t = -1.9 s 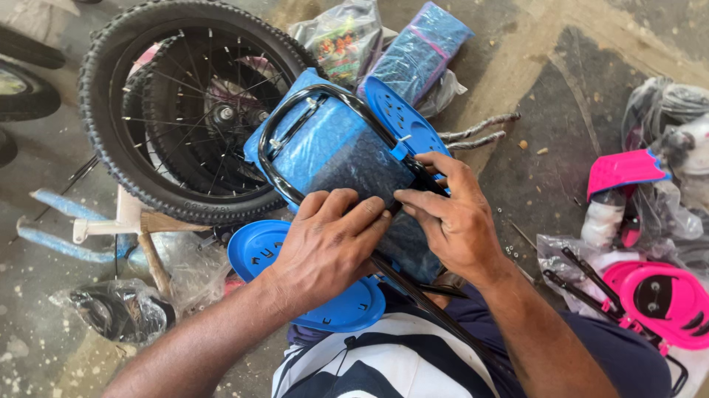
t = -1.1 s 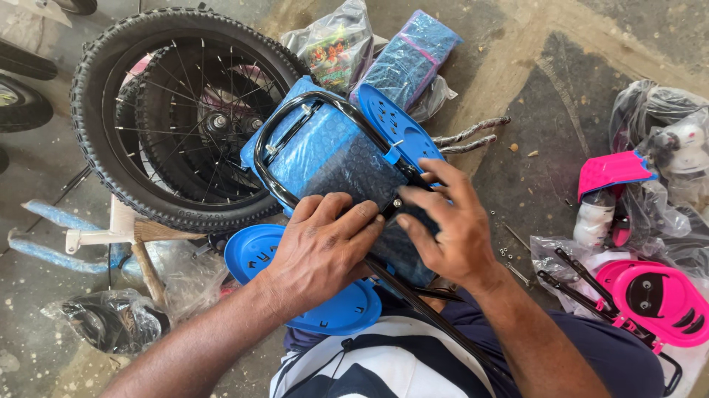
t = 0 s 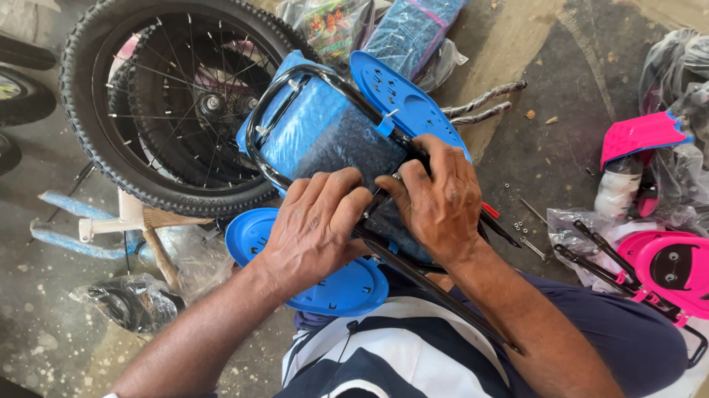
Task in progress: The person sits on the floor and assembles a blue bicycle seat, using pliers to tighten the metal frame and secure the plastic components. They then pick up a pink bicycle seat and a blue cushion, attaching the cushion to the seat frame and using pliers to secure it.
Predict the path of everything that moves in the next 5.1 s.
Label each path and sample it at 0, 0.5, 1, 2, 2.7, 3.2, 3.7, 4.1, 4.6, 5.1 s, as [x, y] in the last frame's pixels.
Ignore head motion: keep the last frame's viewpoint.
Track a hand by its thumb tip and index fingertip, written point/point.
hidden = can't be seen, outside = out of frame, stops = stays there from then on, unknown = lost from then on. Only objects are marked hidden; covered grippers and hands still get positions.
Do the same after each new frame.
blue bicycle seat with black metal frame and footrests: [357, 171] [356, 171] [373, 180] [370, 172] [347, 171] stops
left hand: [359, 257]/[368, 195] [358, 255]/[368, 195] [344, 250]/[354, 201] [372, 247]/[366, 165] [368, 252]/[354, 169] [370, 251]/[352, 167] [366, 250]/[352, 166] [365, 252]/[353, 167] [363, 252]/[356, 170] [344, 255]/[352, 171]
right hand: [377, 175]/[406, 168] [390, 186]/[399, 172] [582, 157]/[603, 143] [559, 150]/[555, 147] [374, 220]/[358, 210] [365, 229]/[366, 205] [363, 230]/[380, 215] [359, 229]/[361, 205] [367, 230]/[352, 205] [358, 229]/[350, 208]

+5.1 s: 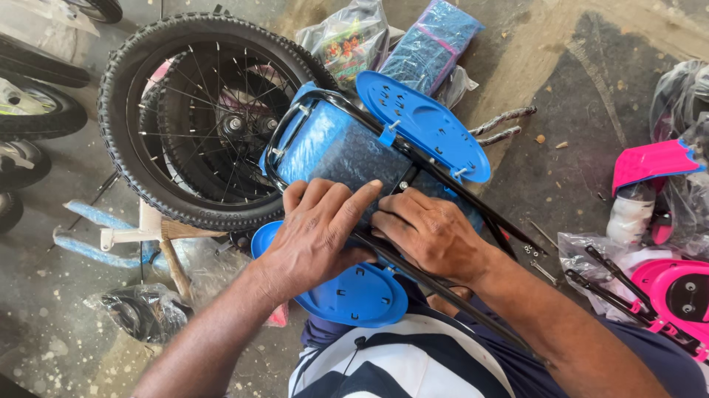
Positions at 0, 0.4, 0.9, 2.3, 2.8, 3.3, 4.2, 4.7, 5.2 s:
blue bicycle seat with black metal frame and footrests: [371, 180] [372, 181] [382, 195] [393, 193] [393, 191] [395, 194] [395, 194] [389, 197] [384, 199]
left hand: [365, 262]/[377, 180] [366, 260]/[374, 190] [356, 255]/[357, 227] [358, 246]/[351, 236] [319, 237]/[323, 207] [320, 236]/[319, 216] [321, 244]/[325, 212] [402, 180]/[406, 150] [405, 178]/[399, 159]
right hand: [381, 236]/[374, 216] [388, 236]/[380, 217] [462, 251]/[470, 234] [441, 265]/[450, 256] [443, 263]/[457, 249] [446, 266]/[453, 255] [439, 271]/[449, 258] [436, 276]/[442, 262] [436, 275]/[434, 263]

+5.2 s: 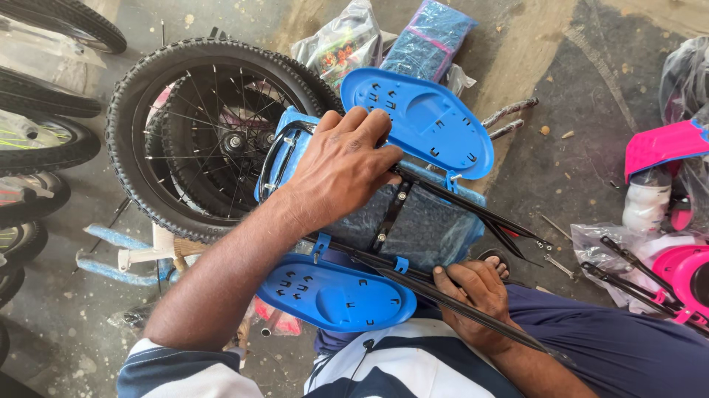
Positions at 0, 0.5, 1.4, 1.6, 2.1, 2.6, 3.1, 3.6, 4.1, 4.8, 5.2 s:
left hand: [396, 184]/[389, 166] [398, 185]/[398, 163] [385, 181]/[388, 170] [385, 181]/[386, 173] [389, 181]/[388, 172] [390, 181]/[390, 172] [400, 181]/[394, 166] [396, 184]/[394, 169] [394, 184]/[392, 171] [393, 185]/[393, 170] [393, 179]/[408, 161]
right hand: [438, 280]/[435, 268] [469, 217]/[484, 182] [410, 206]/[403, 194] [407, 210]/[409, 195] [398, 205]/[408, 188] [410, 204]/[405, 190] [403, 255]/[389, 240] [393, 252]/[387, 238] [392, 253]/[383, 239] [417, 209]/[409, 195] [401, 206]/[411, 195]

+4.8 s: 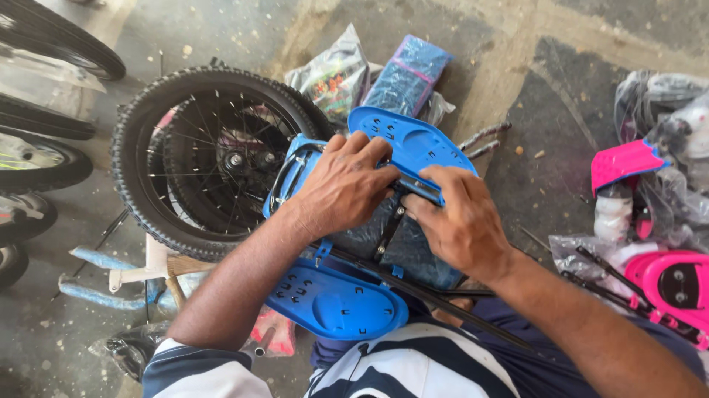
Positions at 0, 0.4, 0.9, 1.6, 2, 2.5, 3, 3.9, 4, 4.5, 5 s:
blue bicycle seat with black metal frame and footrests: [374, 223] [382, 220] [388, 224] [358, 232] [381, 221] [384, 216] [388, 210] [383, 213] [384, 213] stops
red-handled pliers: hidden hidden hidden hidden hidden hidden [623, 229] [482, 203] [485, 216] [485, 206] [489, 196]
left hand: [390, 197]/[389, 183] [389, 191]/[403, 174] [391, 192]/[406, 173] [331, 205]/[283, 144] [322, 193]/[305, 162] [354, 180]/[335, 158] [382, 179]/[365, 157] [400, 187]/[370, 171] [400, 189]/[372, 170] [403, 188]/[385, 161] [403, 187]/[371, 172]
right hand: [413, 218]/[405, 205] [398, 217]/[407, 206] [404, 215]/[409, 204] [430, 238]/[433, 232] [412, 256]/[415, 250] [423, 259]/[425, 252] [602, 258]/[601, 243] [523, 230]/[523, 205] [504, 244]/[508, 216] [519, 230]/[542, 218] [536, 202]/[533, 178]

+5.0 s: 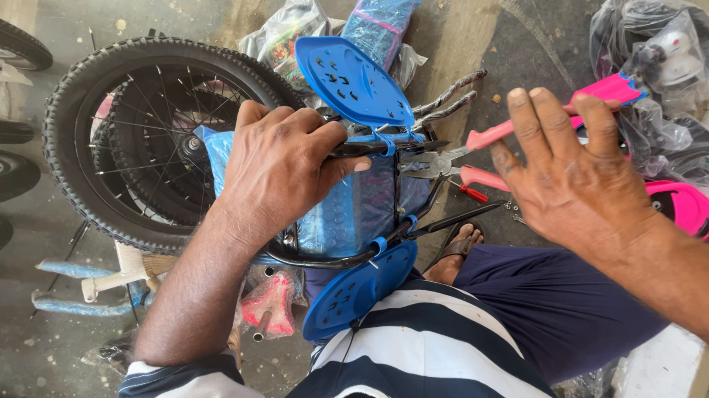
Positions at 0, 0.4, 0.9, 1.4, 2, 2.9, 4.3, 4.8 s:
red-handled pliers: [465, 161] [466, 170] [469, 173] [468, 173] [467, 173] [468, 176] [465, 215] [468, 210]
right hand: [517, 163]/[512, 135] [508, 197]/[525, 179] [517, 199]/[525, 175] [519, 186]/[528, 168] [513, 199]/[515, 161] [520, 200]/[512, 168] [517, 228]/[515, 198] [513, 221]/[517, 193]

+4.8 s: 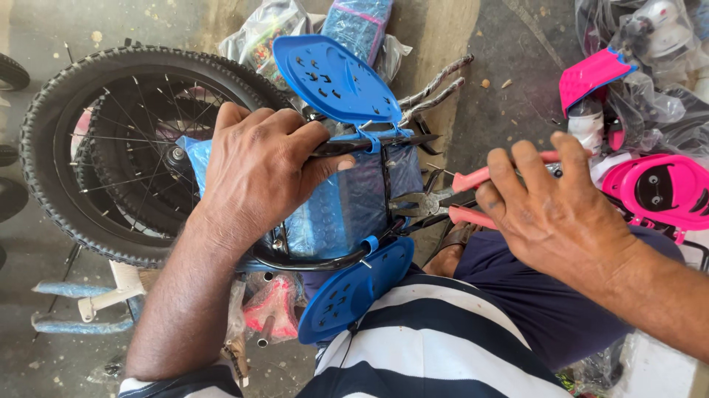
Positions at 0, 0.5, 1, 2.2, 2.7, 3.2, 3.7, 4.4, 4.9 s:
red-handled pliers: [454, 199] [457, 210] [455, 213] [452, 204] [454, 216] [455, 213] [448, 207] [455, 201] [481, 199]
left hand: [349, 163]/[316, 145] [349, 167]/[314, 149] [351, 168]/[316, 150] [348, 165]/[311, 152] [350, 169]/[312, 153] [352, 167]/[319, 145] [350, 169]/[313, 152] [344, 174]/[312, 153] [309, 162]/[299, 130]
right hand: [499, 207]/[501, 178] [482, 241]/[490, 205] [493, 243]/[491, 199] [494, 218]/[495, 190] [488, 249]/[492, 212] [503, 232]/[495, 202] [500, 211]/[505, 198] [506, 209]/[498, 167] [482, 236]/[486, 199]

